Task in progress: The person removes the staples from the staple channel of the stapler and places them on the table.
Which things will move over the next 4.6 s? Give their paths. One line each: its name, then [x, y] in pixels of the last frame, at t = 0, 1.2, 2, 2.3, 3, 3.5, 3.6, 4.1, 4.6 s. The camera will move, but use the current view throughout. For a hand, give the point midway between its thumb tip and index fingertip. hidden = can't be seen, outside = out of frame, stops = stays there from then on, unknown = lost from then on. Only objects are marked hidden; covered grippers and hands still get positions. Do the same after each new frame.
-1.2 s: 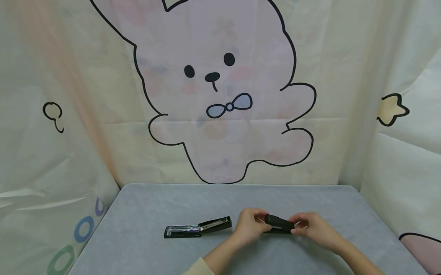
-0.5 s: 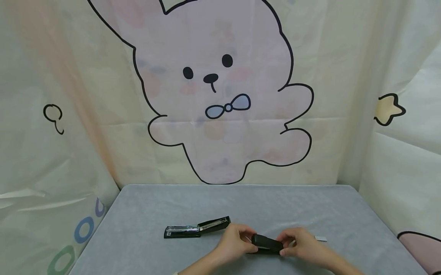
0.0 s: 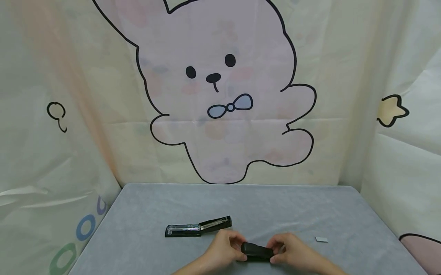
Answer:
black stapler with orange slider: [257, 252] [249, 255] [249, 255] [252, 255] [258, 255] [263, 255] [264, 255] stops
left hand: [250, 255] [236, 261] stops
right hand: [272, 258] [249, 255] [247, 254] [253, 250] [272, 246] [284, 248] [287, 249] [294, 255] [296, 257]

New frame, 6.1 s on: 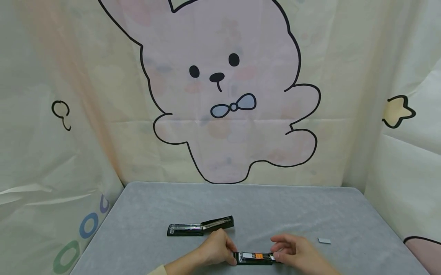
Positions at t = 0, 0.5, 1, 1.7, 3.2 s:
right hand: [277, 248] [263, 258] [258, 263] [254, 260] unknown

